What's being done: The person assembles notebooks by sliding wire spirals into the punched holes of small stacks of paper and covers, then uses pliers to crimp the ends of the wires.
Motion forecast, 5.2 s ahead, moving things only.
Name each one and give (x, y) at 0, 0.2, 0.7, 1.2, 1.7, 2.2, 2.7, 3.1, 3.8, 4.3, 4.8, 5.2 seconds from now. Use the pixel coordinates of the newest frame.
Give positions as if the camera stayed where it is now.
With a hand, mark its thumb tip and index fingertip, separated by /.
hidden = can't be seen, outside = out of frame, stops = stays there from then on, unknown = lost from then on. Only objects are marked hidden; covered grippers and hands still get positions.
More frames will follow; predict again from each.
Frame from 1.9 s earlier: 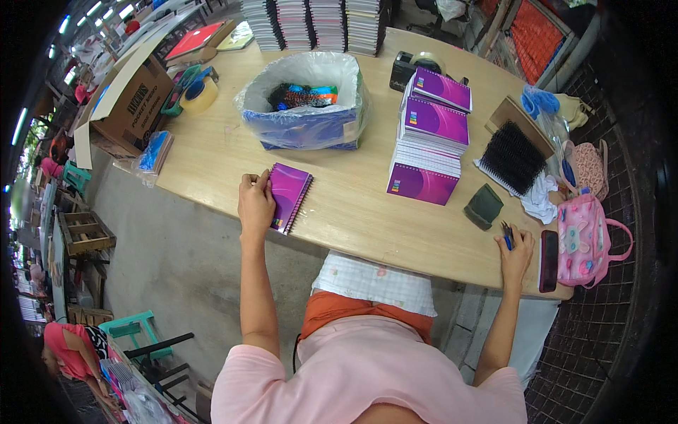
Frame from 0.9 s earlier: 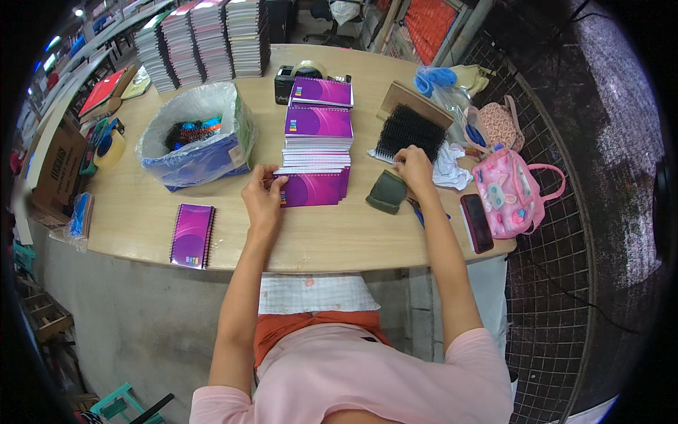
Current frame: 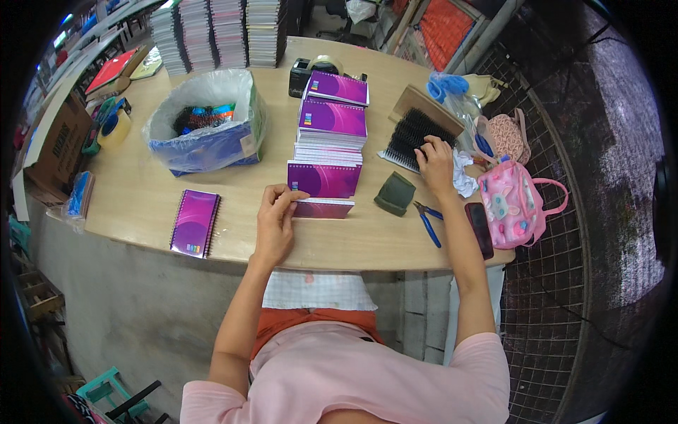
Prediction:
purple notebook: (322, 208) (327, 207) (330, 219) (330, 219) (329, 217) (328, 217) (329, 219) stops
black wire spiral: hidden (404, 159) (379, 213) (380, 216) (379, 213) (377, 214) (377, 218) (378, 221) (398, 228) (397, 222) (393, 229) (384, 229)
left hand: (295, 204)/(305, 193) (311, 207)/(315, 197) (321, 217)/(314, 210) (321, 215)/(313, 208) (320, 213)/(313, 208) (324, 214)/(312, 207) (331, 218)/(312, 206) (330, 219)/(311, 210) (323, 220)/(309, 206) (334, 224)/(312, 203) (343, 230)/(320, 215) (341, 229)/(318, 209)
right hand: (419, 152)/(422, 148) (406, 171)/(403, 159) (374, 215)/(369, 206) (375, 219)/(373, 213) (373, 218)/(371, 211) (369, 222)/(369, 211) (364, 225)/(367, 216) (362, 225)/(366, 216) (355, 229)/(361, 219) (355, 230)/(363, 221) (361, 234)/(366, 223) (361, 232)/(363, 222)

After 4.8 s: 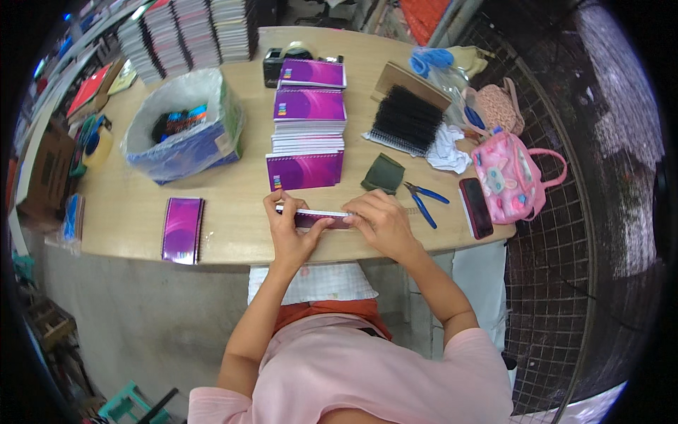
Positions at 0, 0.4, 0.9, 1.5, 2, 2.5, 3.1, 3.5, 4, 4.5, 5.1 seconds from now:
purple notebook: (317, 218) (315, 215) (318, 215) (318, 214) (316, 214) (314, 214) (325, 210) (326, 208) (331, 211) (333, 215) (339, 214)
black wire spiral: (381, 213) (372, 214) (367, 212) (375, 215) (376, 216) (375, 218) (379, 213) hidden hidden hidden (375, 221)
dark green rubber pad: (383, 174) (383, 174) (383, 174) (383, 174) (383, 174) (383, 174) (383, 174) (383, 174) (380, 169) (363, 198) (351, 199)
left hand: (330, 220)/(304, 207) (329, 218)/(301, 201) (329, 217)/(316, 207) (329, 215)/(315, 207) (336, 211)/(313, 206) (326, 217)/(312, 207) (328, 211)/(316, 200) (324, 208)/(315, 201) (331, 210)/(320, 201) (330, 213)/(317, 201) (336, 215)/(321, 197)
right hand: (349, 221)/(353, 209) (348, 220)/(349, 209) (350, 215)/(352, 206) (346, 217)/(350, 207) (348, 218)/(348, 208) (345, 219)/(346, 208) (346, 215)/(345, 200) (344, 215)/(343, 200) (383, 193)/(375, 169) (372, 200)/(358, 198) (361, 195)/(353, 192)

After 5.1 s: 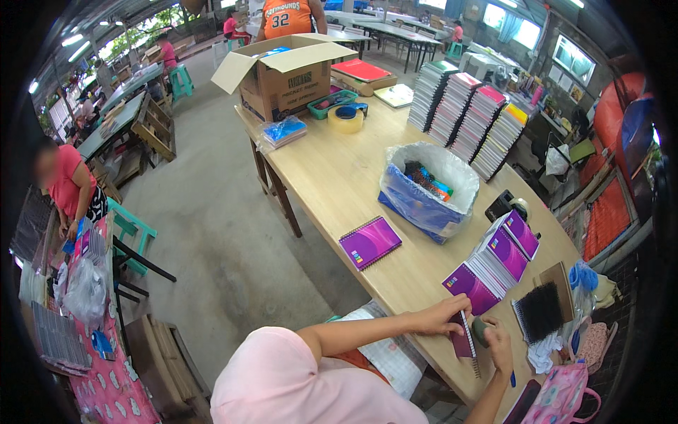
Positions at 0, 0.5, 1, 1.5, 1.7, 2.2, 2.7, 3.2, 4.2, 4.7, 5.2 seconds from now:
blue-handled pliers: (513, 378) (513, 378) (513, 378) (513, 378) (513, 378) (510, 364) (487, 313) (480, 322) (466, 336) (479, 315) (483, 314)
purple notebook: (462, 335) (455, 333) (453, 336) (450, 337) (449, 337) (450, 335) (444, 337) (445, 336) (437, 335) (430, 335) (431, 330)
black wire spiral: (474, 358) (465, 339) (461, 337) (464, 333) (465, 332) (464, 330) (458, 334) (460, 333) (452, 331) (441, 336) (443, 329)
dark green rubber pad: (482, 332) (480, 326) (480, 319) (502, 328) stops
left hand: (459, 334)/(465, 316) (446, 315)/(450, 307) (446, 316)/(453, 302) (454, 318)/(467, 289) (453, 318)/(466, 286) (451, 313)/(459, 279) (446, 314)/(454, 278) (449, 312)/(453, 275) (446, 316)/(458, 305) (442, 315)/(460, 298) (442, 311)/(453, 295)
right hand: (484, 336)/(477, 330) (481, 329)/(479, 321) (479, 323)/(479, 316) (471, 339)/(480, 330) (463, 333)/(472, 324) (496, 371)/(511, 365) (475, 327)/(484, 309) (468, 334)/(476, 320) (441, 340)/(458, 331) (464, 326)/(481, 305) (472, 325)/(486, 304)

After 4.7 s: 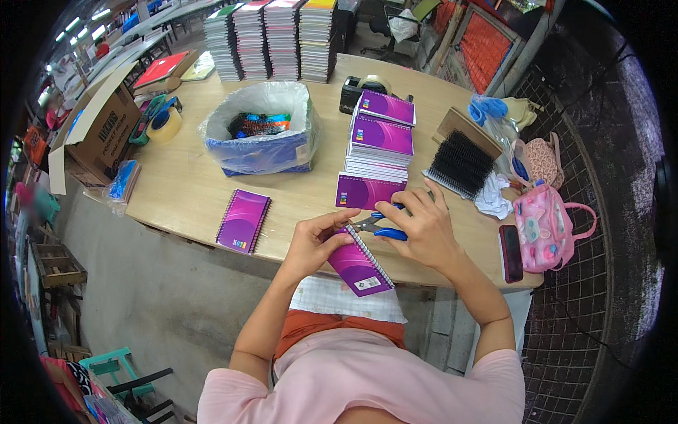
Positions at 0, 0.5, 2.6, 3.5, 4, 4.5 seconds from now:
blue-handled pliers: (379, 224) (385, 219) (459, 233) (457, 237) (467, 239) (467, 239)
purple notebook: (358, 263) (357, 257) (244, 218) stops
purple notebook: (369, 193) (369, 193) (369, 193) (369, 193) (366, 194) (363, 212)
black wire spiral: (370, 257) (369, 247) (227, 213) stops
left hand: (352, 239)/(357, 211) (350, 235)/(350, 212) (261, 245)/(232, 220) (259, 242)/(224, 216) (346, 187)/(335, 171) (340, 208)/(346, 190)
right hand: (381, 236)/(381, 206) (389, 228)/(387, 200) (451, 241)/(467, 223) (448, 243)/(465, 228) (447, 214)/(454, 200) (449, 179)/(451, 178)

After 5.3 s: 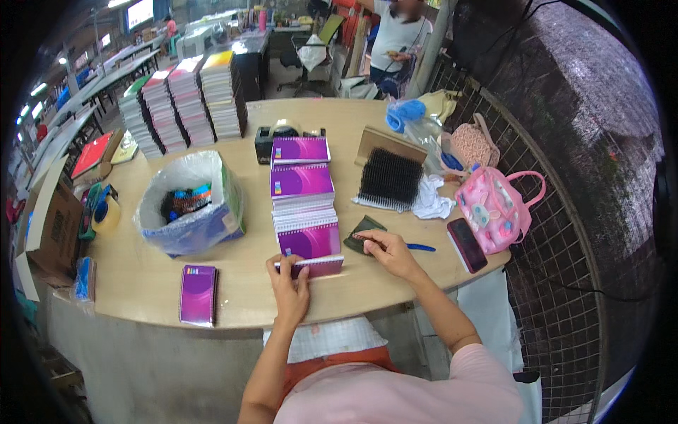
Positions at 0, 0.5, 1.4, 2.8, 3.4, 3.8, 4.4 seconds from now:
purple notebook: (315, 267) (321, 268) (321, 269) (328, 265) (347, 270) (353, 271) (353, 271)
black wire spiral: (368, 238) (366, 255) (366, 260) hidden (380, 278) (386, 274) (371, 268)
dark green rubber pad: (364, 232) (364, 232) (364, 232) (360, 231) (364, 259) (364, 256) (357, 253)
left hand: (310, 269)/(299, 258) (320, 266)/(303, 259) (323, 266)/(304, 260) (331, 267)/(311, 257) (347, 272)/(329, 257) (349, 271)/(332, 255) (334, 269)/(327, 261)
right hand: (365, 245)/(357, 235) (357, 259)/(352, 250) (353, 265)/(353, 260) (367, 247)/(362, 225) (382, 247)/(369, 249) (371, 255)/(365, 252) (366, 252)/(358, 255)

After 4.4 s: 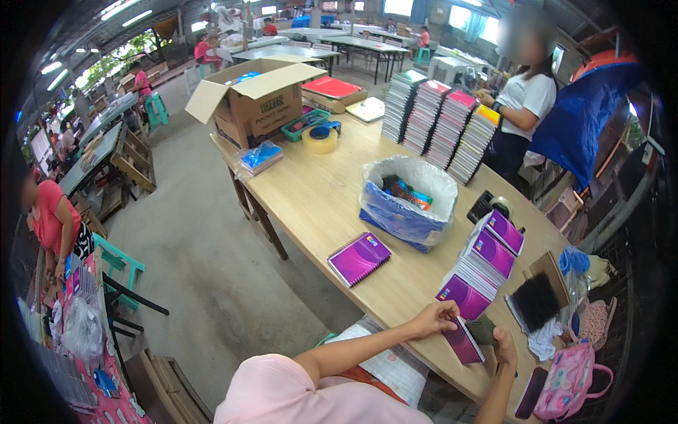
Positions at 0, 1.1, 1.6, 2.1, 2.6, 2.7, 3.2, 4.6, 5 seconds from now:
blue-handled pliers: (499, 366) (499, 366) (499, 366) (499, 366) (499, 366) (499, 366) (499, 366) (503, 364) (466, 320)
purple notebook: (463, 340) (425, 368) (396, 364) (401, 365) (441, 329) (444, 321) (447, 329) (447, 339) (444, 343)
black wire spiral: (478, 348) (433, 373) (407, 372) (412, 372) (459, 331) (460, 322) (468, 332) (461, 334) (458, 340)
dark green rubber pad: (482, 330) (512, 323) stops
purple cover with white sheet: (464, 297) (453, 327) (432, 322) (443, 312) (467, 294) stops
left hand: (456, 327)/(457, 318) (424, 344)/(428, 341) (397, 349)/(404, 345) (398, 352)/(406, 347) (427, 317)/(429, 311) (430, 312)/(432, 307) (443, 321)/(444, 311) (441, 319)/(442, 315) (442, 322)/(443, 318)
right hand: (487, 334)/(477, 333) (454, 339)/(468, 322) (430, 325)/(455, 314) (447, 313)/(455, 308) (472, 302)/(484, 291) (469, 322)/(481, 307) (455, 325)/(461, 320) (496, 366)/(510, 355) (474, 331)/(479, 312)

